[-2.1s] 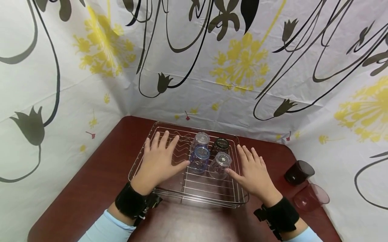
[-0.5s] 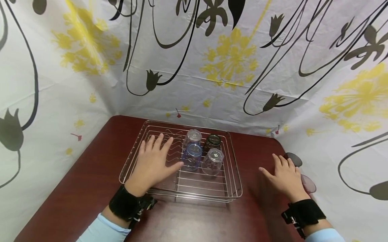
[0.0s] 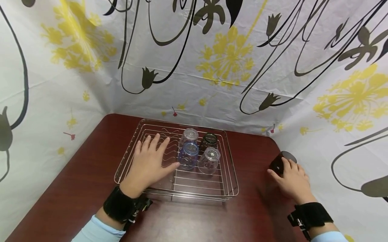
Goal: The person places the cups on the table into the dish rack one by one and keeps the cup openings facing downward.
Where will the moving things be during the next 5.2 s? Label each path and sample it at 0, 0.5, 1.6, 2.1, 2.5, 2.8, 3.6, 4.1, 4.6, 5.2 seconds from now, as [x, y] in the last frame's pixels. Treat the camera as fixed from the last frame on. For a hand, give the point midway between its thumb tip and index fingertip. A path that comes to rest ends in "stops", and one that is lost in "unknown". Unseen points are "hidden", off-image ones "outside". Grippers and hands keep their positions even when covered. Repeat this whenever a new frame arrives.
translucent pink cup: [298, 186] [298, 186] [287, 184] [277, 175] [266, 165] [257, 161] [232, 154] [218, 154] [211, 155] [198, 155]
right hand: [279, 165] [293, 172] [293, 176] [280, 167] [268, 158] [259, 152] [234, 146] [221, 147] [214, 147] [199, 148]

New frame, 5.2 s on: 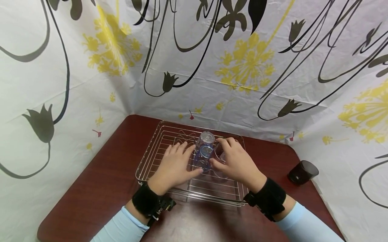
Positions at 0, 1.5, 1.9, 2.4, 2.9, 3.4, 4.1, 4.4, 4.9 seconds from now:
translucent pink cup: [219, 156] [206, 160] stops
left hand: [200, 158] [206, 162] [207, 162] [207, 164] [204, 162] [205, 163] [207, 163] [208, 163] [211, 164]
right hand: [216, 151] [203, 155] [205, 156] [208, 159] [210, 160] [211, 162] [210, 163] [210, 164] [207, 166]

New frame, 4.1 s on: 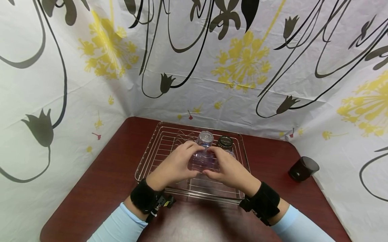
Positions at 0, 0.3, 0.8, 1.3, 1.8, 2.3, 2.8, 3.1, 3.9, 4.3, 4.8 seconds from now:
translucent pink cup: [203, 161] [203, 161] [203, 160] [199, 157] [185, 143] [172, 131] [171, 131] stops
left hand: [204, 162] [205, 162] [208, 162] [204, 157] [189, 137] [176, 126] [175, 127] [176, 128] [175, 131] [175, 133] [178, 130]
right hand: [208, 161] [208, 163] [205, 164] [208, 162] [231, 152] [252, 152] [263, 155] [265, 159] [267, 161] stops

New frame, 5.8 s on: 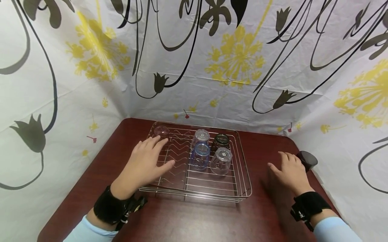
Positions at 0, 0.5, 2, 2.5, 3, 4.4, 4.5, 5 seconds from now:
dark smoky cup: [306, 161] [306, 161] [297, 163] [296, 163] [295, 163] [267, 149] [265, 149] [257, 147]
left hand: [172, 152] [174, 157] [176, 161] [176, 161] [178, 162] [181, 162] stops
right hand: [277, 158] [293, 155] [304, 157] [306, 155] [304, 155] [274, 143] [273, 142] [265, 140]

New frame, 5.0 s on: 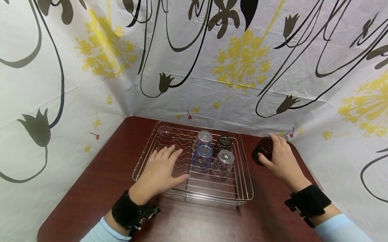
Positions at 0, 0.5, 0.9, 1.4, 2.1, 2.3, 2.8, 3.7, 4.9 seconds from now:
dark smoky cup: [263, 151] [248, 151] [231, 153] [217, 156] [203, 160] [201, 160] [196, 161] [196, 164] [196, 165]
right hand: [268, 144] [253, 144] [234, 148] [219, 150] [205, 155] [203, 156] [197, 158] [198, 161] [203, 165]

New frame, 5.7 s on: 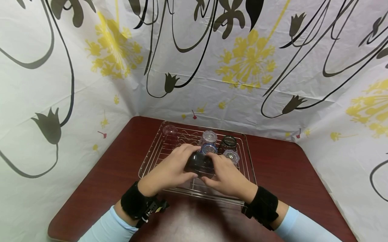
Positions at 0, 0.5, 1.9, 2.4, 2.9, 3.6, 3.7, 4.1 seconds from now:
dark smoky cup: [198, 164] [197, 165] [175, 147] [169, 144] stops
left hand: [201, 162] [205, 163] [182, 144] [175, 141] stops
right hand: [206, 166] [204, 168] [235, 155] [251, 150] [254, 152] [257, 157] stops

